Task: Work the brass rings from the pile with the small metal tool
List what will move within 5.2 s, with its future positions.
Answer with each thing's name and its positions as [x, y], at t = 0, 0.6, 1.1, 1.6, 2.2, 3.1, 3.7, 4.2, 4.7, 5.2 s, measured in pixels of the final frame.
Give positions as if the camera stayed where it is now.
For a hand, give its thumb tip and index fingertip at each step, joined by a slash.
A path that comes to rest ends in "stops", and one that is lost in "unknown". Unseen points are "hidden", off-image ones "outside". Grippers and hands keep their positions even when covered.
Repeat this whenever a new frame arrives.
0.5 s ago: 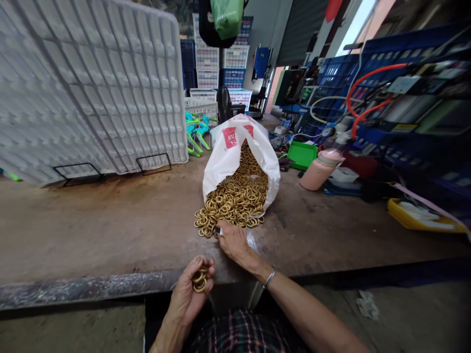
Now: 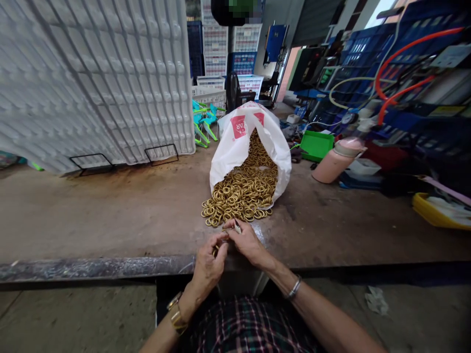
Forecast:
small metal tool: [238, 227] [238, 232] [236, 234] [229, 246] [226, 247] [225, 250] [233, 230] [228, 218] [229, 223] [227, 235]
bunch of brass rings: [216, 251] [221, 258] [218, 262] [216, 260] [218, 261] [217, 265] [217, 276] [208, 268] [213, 252] [221, 251]
brass ring: [225, 232] [226, 240] [223, 243] [223, 242] [222, 242] [221, 245] [226, 253] hidden hidden hidden
left hand: [226, 244]/[228, 236] [227, 241]/[227, 245] [224, 243]/[224, 250] [222, 241]/[221, 248] [223, 242]/[222, 248] [221, 245]/[221, 254] [223, 255]/[223, 264] [214, 252]/[215, 246] [217, 232]/[216, 235] [228, 229]/[225, 235]
right hand: [228, 231]/[225, 229] [226, 234]/[228, 241] [226, 237]/[227, 243] [231, 247]/[225, 246] [231, 250]/[224, 246] [229, 251]/[224, 248] [240, 232]/[234, 228] [233, 219]/[230, 216] [235, 227]/[228, 221] [233, 235]/[228, 230]

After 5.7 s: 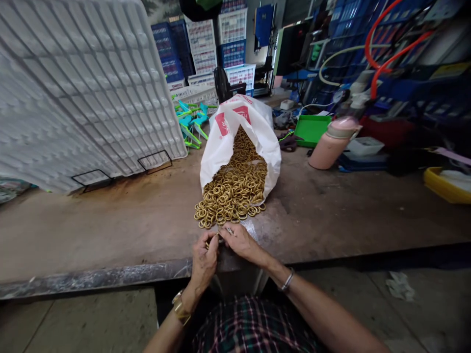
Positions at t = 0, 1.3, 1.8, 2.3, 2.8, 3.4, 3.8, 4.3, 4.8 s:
small metal tool: [228, 230] [230, 235] [225, 246] [224, 246] [224, 247] [230, 232] [223, 255] stops
bunch of brass rings: [208, 245] [216, 265] [215, 267] hidden hidden [212, 279] hidden hidden hidden
brass ring: [219, 236] [219, 245] [218, 243] [217, 243] [217, 244] [214, 251] stops
left hand: [218, 236]/[220, 239] [222, 243]/[221, 250] [218, 242]/[219, 251] [218, 242]/[220, 252] [218, 243]/[219, 253] [214, 253]/[219, 264] stops
right hand: [220, 229]/[225, 240] [221, 237]/[222, 243] [230, 247]/[225, 245] [228, 248]/[225, 246] [228, 248]/[224, 246] [226, 234]/[225, 239] [228, 257]/[222, 257] stops

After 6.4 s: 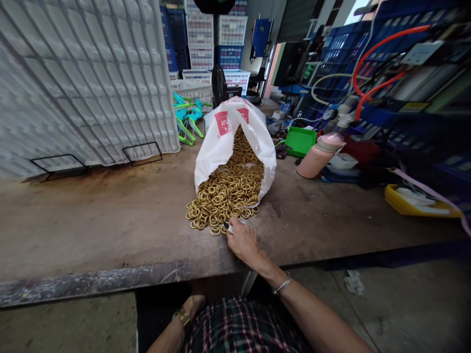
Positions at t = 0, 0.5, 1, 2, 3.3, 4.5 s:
small metal tool: [229, 227] [238, 228] [241, 229] [226, 241] [217, 255] [218, 232]
brass ring: hidden [227, 237] [228, 235] [214, 252] [212, 251] hidden
right hand: [232, 230]/[230, 226] [231, 228]/[230, 229] [232, 231]/[230, 230] [215, 244]/[218, 252] [222, 258]/[216, 258] [223, 235]/[218, 230]

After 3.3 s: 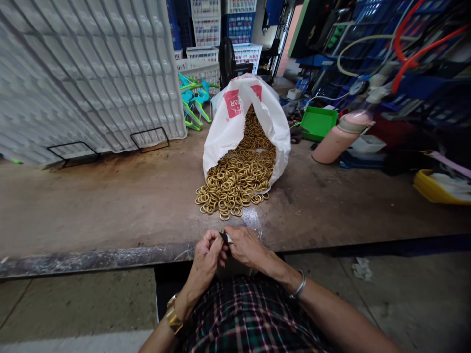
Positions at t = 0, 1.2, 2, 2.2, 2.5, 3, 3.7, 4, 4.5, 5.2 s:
small metal tool: [227, 238] [227, 217] [236, 220] [235, 220] [234, 221] [226, 232] [229, 217] [226, 217] [232, 222] [231, 225]
brass ring: hidden hidden [221, 220] [221, 220] [221, 220] [221, 220] [221, 220] [221, 218] [219, 226] [217, 232]
left hand: [223, 235]/[223, 244] [211, 234]/[212, 243] [221, 225]/[221, 230] [221, 227]/[223, 234] [222, 229]/[223, 236] [219, 229]/[222, 238] [214, 231]/[218, 240] [211, 234]/[213, 233] [212, 228]/[213, 228] [219, 231]/[221, 238]
right hand: [231, 241]/[225, 241] [233, 220]/[227, 215] [225, 219]/[228, 228] [223, 221]/[225, 226] [224, 221]/[223, 227] [233, 237]/[224, 234] [231, 220]/[229, 215] [226, 220]/[227, 214] [225, 223]/[225, 223] [221, 225]/[223, 230]

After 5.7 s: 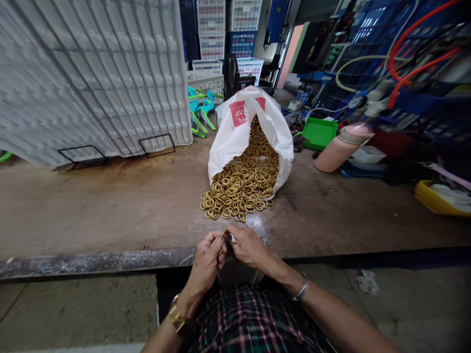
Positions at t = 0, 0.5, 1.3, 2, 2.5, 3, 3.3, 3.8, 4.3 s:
small metal tool: [230, 237] [227, 240] [224, 221] [243, 217] [246, 221] [245, 226] [247, 225] [235, 236] [232, 231]
bunch of brass rings: [219, 257] [219, 258] [213, 260] [218, 247] [225, 245] [232, 249] [231, 250] [230, 253] [233, 264]
brass ring: hidden hidden hidden [226, 221] [230, 227] [235, 231] [235, 232] [233, 232] [240, 243]
left hand: [223, 235]/[224, 241] [223, 235]/[223, 246] [218, 239]/[219, 248] [222, 227]/[221, 225] [229, 227]/[228, 232] [237, 230]/[237, 237] [237, 231]/[236, 238] [233, 234]/[233, 242] [236, 244]/[235, 254]
right hand: [233, 240]/[227, 238] [234, 241]/[227, 237] [233, 225]/[226, 216] [231, 218]/[232, 223] [232, 222]/[234, 228] [235, 223]/[236, 232] [238, 223]/[240, 234] [239, 240]/[233, 236] [236, 236]/[230, 228]

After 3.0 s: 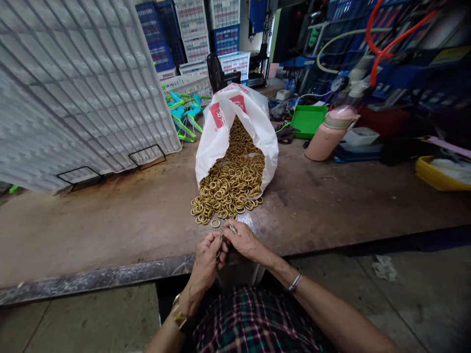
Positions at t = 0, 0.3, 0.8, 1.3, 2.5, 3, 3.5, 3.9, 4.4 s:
small metal tool: [233, 229] [234, 228] [226, 239] [223, 235] [229, 229] [226, 229] [223, 230] [218, 241] [217, 244]
bunch of brass rings: [219, 255] [217, 256] [218, 259] [217, 271] [207, 254] [210, 259] [207, 263] stops
brass ring: [222, 235] [222, 236] [220, 237] [223, 249] hidden hidden hidden hidden hidden
brass ring: [216, 224] [216, 224] [216, 224] [216, 224] [216, 235] [216, 239] [213, 240] [213, 238] [211, 241]
left hand: [222, 235]/[225, 241] [222, 236]/[223, 242] [218, 239]/[221, 246] [219, 250]/[220, 260] [209, 236]/[211, 242] [213, 239]/[216, 245] [210, 242]/[213, 249] [208, 240]/[211, 248] [208, 243]/[210, 253]
right hand: [222, 228]/[225, 236] [226, 226]/[228, 238] [230, 243]/[224, 239] [227, 239]/[221, 232] [216, 234]/[221, 238] [216, 234]/[220, 238] [214, 233]/[215, 239] [223, 246]/[217, 245] [223, 247]/[217, 244]

